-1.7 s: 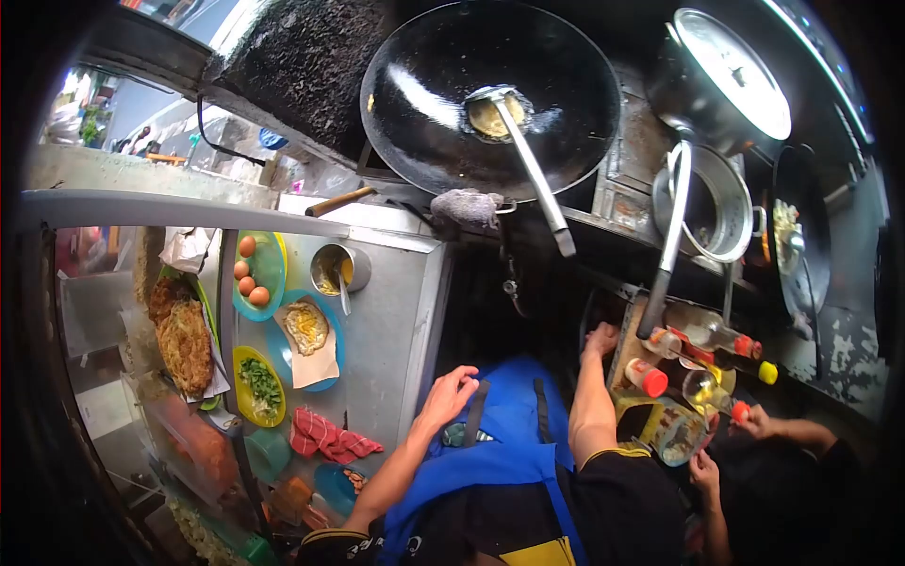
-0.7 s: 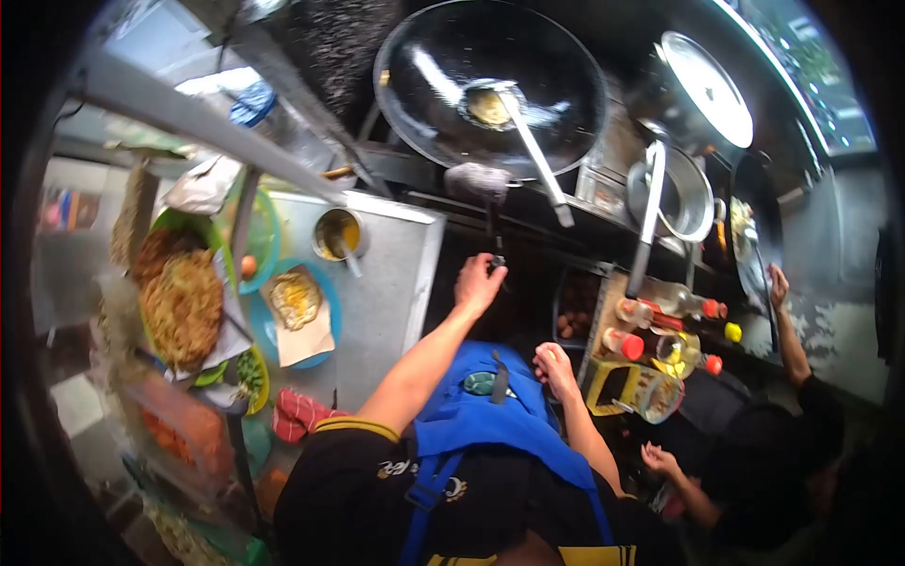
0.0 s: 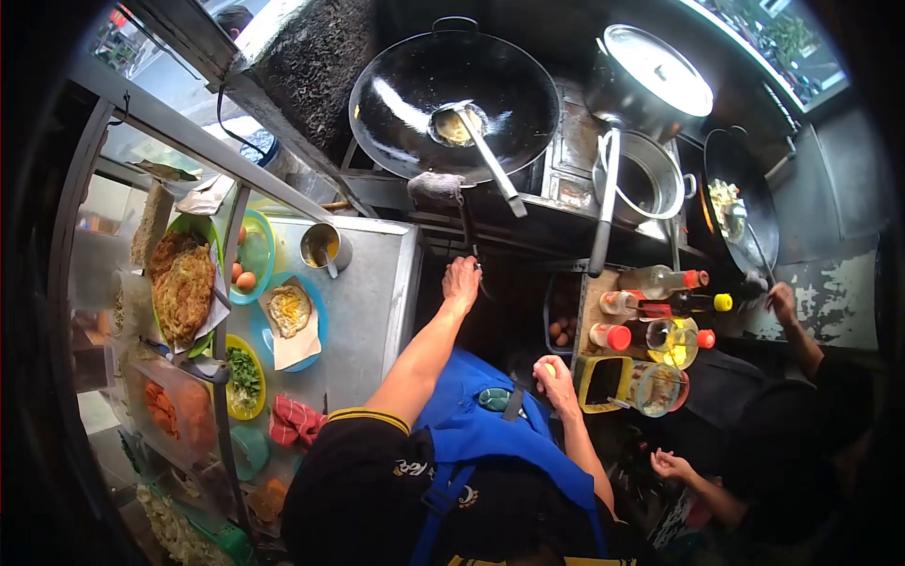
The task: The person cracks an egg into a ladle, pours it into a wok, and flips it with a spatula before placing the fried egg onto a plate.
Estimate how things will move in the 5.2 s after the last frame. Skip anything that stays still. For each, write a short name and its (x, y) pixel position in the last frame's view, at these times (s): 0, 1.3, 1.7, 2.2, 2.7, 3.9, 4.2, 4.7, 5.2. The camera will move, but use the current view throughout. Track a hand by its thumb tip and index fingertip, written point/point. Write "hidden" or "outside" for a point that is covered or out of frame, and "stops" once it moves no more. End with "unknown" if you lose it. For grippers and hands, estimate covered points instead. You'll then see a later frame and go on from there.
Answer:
long steel ladle with dark grip: (608, 195) (608, 195) (609, 184) (563, 231) (501, 291) (512, 317) stops
brown egg: (546, 371) (553, 380) (549, 385) (569, 361) (594, 321) (591, 268) (592, 267) (586, 268) (590, 276)
left hand: (480, 272)/(474, 262) (531, 246)/(526, 243) (620, 204)/(617, 222) (549, 316)/(546, 287) (445, 406)/(440, 365) (466, 385)/(471, 358) stops
right hand: (537, 365)/(539, 365) (544, 374)/(545, 373) (545, 376)/(546, 372) (570, 361)/(568, 348) (591, 318)/(597, 304) (583, 271)/(588, 256) (584, 273)/(592, 257) (579, 276)/(586, 258) (582, 284)/(588, 267)

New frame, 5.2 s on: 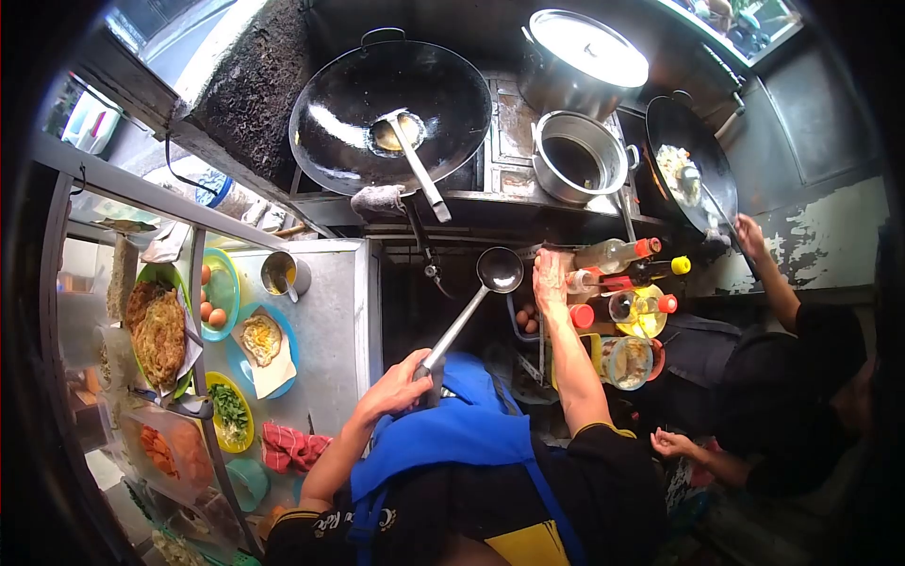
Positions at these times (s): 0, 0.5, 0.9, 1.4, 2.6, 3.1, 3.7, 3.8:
long steel ladle with dark grip: (465, 313) (470, 315) (468, 320) (461, 325) (478, 337) (485, 336) stops
brown egg: (543, 260) (507, 265) (503, 266) (513, 258) (604, 401) hidden hidden hidden
left hand: (431, 384)/(436, 358) (434, 385)/(438, 359) (431, 387)/(434, 360) (424, 394)/(427, 367) (427, 414)/(424, 381) (427, 423)/(424, 386) (427, 433)/(424, 395) (426, 433)/(423, 395)
right hand: (537, 270)/(540, 253) (498, 275)/(507, 255) (493, 272)/(508, 265) (504, 259)/(519, 250) (604, 405)/(607, 386) (630, 394)/(636, 390) (621, 360)/(618, 357) (619, 362)/(617, 358)

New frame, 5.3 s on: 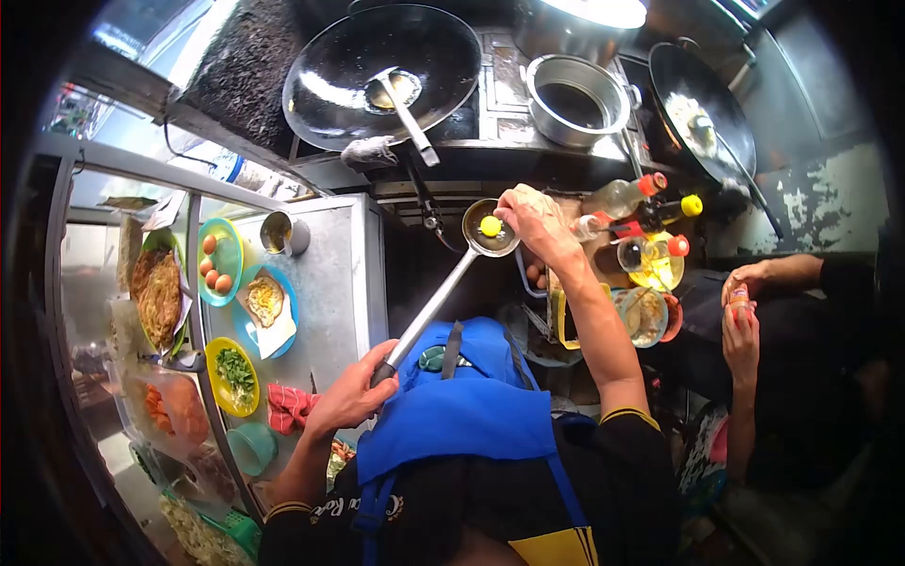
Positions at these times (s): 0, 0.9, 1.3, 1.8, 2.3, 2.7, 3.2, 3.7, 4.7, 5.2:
long steel ladle with dark grip: (444, 289) (391, 278) (370, 281) (328, 291) (311, 281) (309, 277) (310, 276) (307, 273) (296, 268) (293, 264)
long metal spatula: (406, 116) (406, 116) (406, 116) (400, 99) (421, 69) (416, 83) (408, 86) (400, 84) (363, 31) (420, 70)
fried egg: (389, 92) (389, 92) (389, 92) (389, 92) (389, 92) (377, 88) (348, 79) (328, 74) (249, 57) (232, 67)
left hand: (396, 383)/(397, 349) (366, 381)/(364, 346) (351, 387)/(349, 353) (328, 394)/(323, 363) (309, 381)/(305, 351) (311, 375)/(305, 347) (316, 369)/(308, 343) (317, 364)/(308, 338) (310, 358)/(302, 333) (303, 356)/(294, 328)
right hand: (501, 212)/(505, 208) (439, 211)/(436, 203) (450, 169)/(446, 156) (424, 101)/(405, 117) (455, 55)/(446, 45) (440, 53)/(427, 49) (430, 72)/(425, 71) (430, 89)/(422, 76) (389, 6)/(386, 4) (453, 62)/(448, 53)

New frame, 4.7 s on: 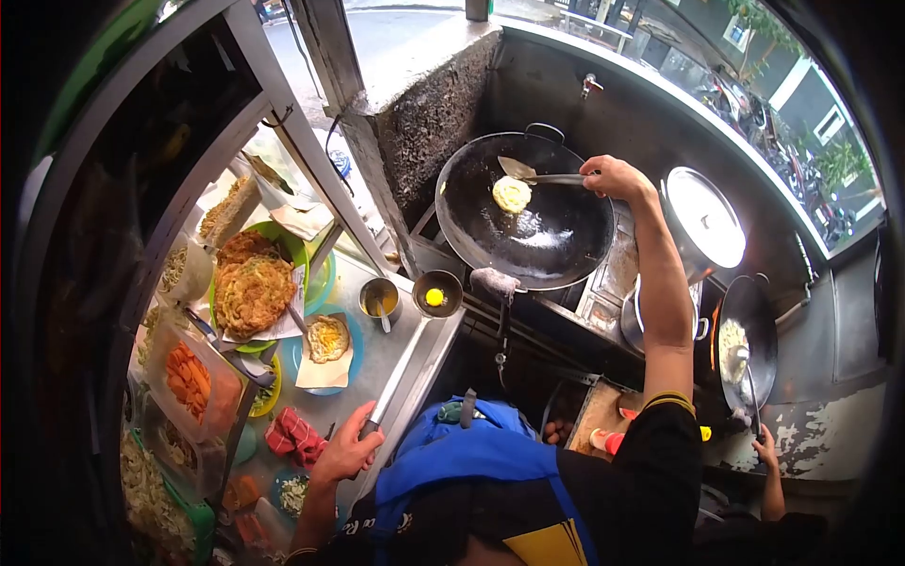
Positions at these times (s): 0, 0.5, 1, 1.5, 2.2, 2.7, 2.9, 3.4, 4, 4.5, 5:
long steel ladle with dark grip: (403, 357) (403, 353) (401, 343) (401, 336) (442, 282) (472, 254) (482, 245) (491, 237) stops
long metal spatula: (549, 178) (570, 240) (544, 260) (569, 254) (517, 262) (508, 256) stops
fried egg: (511, 194) (527, 228) (527, 228) (537, 225) (478, 212) (472, 212) stops
left hand: (382, 437)/(376, 408) (378, 433)/(373, 401) (375, 425)/(370, 396) (372, 415)/(370, 384) (411, 343)/(413, 317) (452, 294)/(451, 274) (462, 282)/(463, 267) (469, 277)/(470, 262) (467, 275)/(467, 249) (462, 277)/(466, 255) (461, 279)/(466, 253)
right hand: (590, 185)/(585, 176) (604, 260)/(603, 246) (589, 294)/(586, 280) (591, 295)/(594, 277) (541, 291)/(541, 273) (537, 291)/(537, 274) stops

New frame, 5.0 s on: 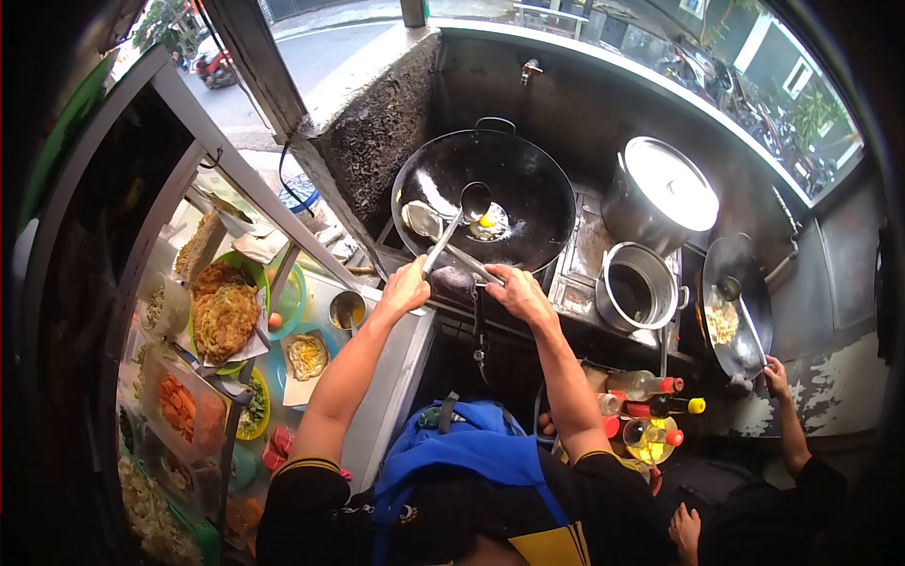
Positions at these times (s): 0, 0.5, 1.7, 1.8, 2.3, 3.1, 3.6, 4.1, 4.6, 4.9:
long steel ladle with dark grip: (447, 235) (446, 232) (454, 227) (454, 227) (454, 226) (447, 236) (434, 243) (431, 249) (430, 251) (425, 242)
long metal spatula: (461, 256) (461, 255) (463, 256) (463, 258) (462, 256) (457, 254) (459, 257) (469, 255) (494, 242) (484, 223)
left hand: (420, 282)/(422, 256) (421, 284)/(420, 256) (420, 288)/(424, 258) (420, 288)/(425, 259) (419, 286)/(426, 257) (423, 289)/(423, 259) (436, 278)/(434, 273) (433, 284)/(430, 282) stops
right hand: (490, 286)/(489, 267) (490, 287)/(490, 267) (489, 287)/(489, 267) (489, 287)/(489, 268) (489, 287)/(488, 267) (488, 288)/(487, 268) (488, 289)/(488, 270) (512, 281)/(507, 262) (546, 238)/(534, 225) (535, 233)/(523, 213)

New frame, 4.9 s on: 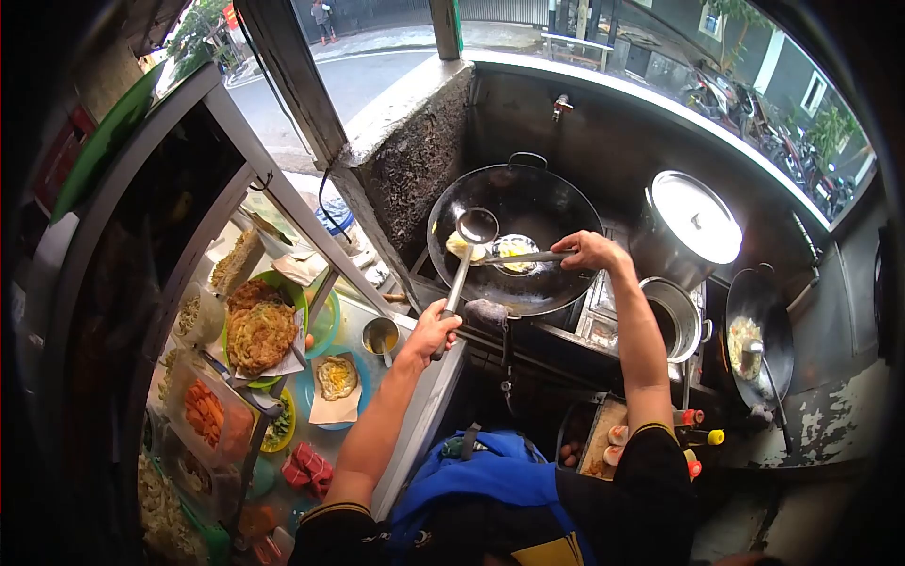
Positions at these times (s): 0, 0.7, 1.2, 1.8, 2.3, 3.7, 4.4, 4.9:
long steel ladle with dark grip: (461, 275) (477, 287) (617, 307) (616, 332) (598, 347) stops
long metal spatula: (518, 258) (538, 212) (600, 210) (527, 280) (393, 372) (454, 353) (528, 262) (529, 283)
fried egg: (464, 246) (501, 176) (544, 182) (436, 256) (333, 379) (319, 400) stops
left hand: (462, 320)/(460, 309) (468, 366)/(458, 332) (591, 371)/(593, 338) (602, 392)/(614, 351) (580, 424)/(580, 382) (482, 455)/(492, 443) (482, 448)/(487, 436) (449, 437)/(452, 426)
right hand: (566, 268)/(555, 249) (561, 242)/(558, 224) (652, 248)/(644, 223) (628, 320)/(610, 289) (475, 366)/(445, 361) (571, 371)/(541, 353) (551, 276)/(544, 283) (547, 312)/(563, 291)

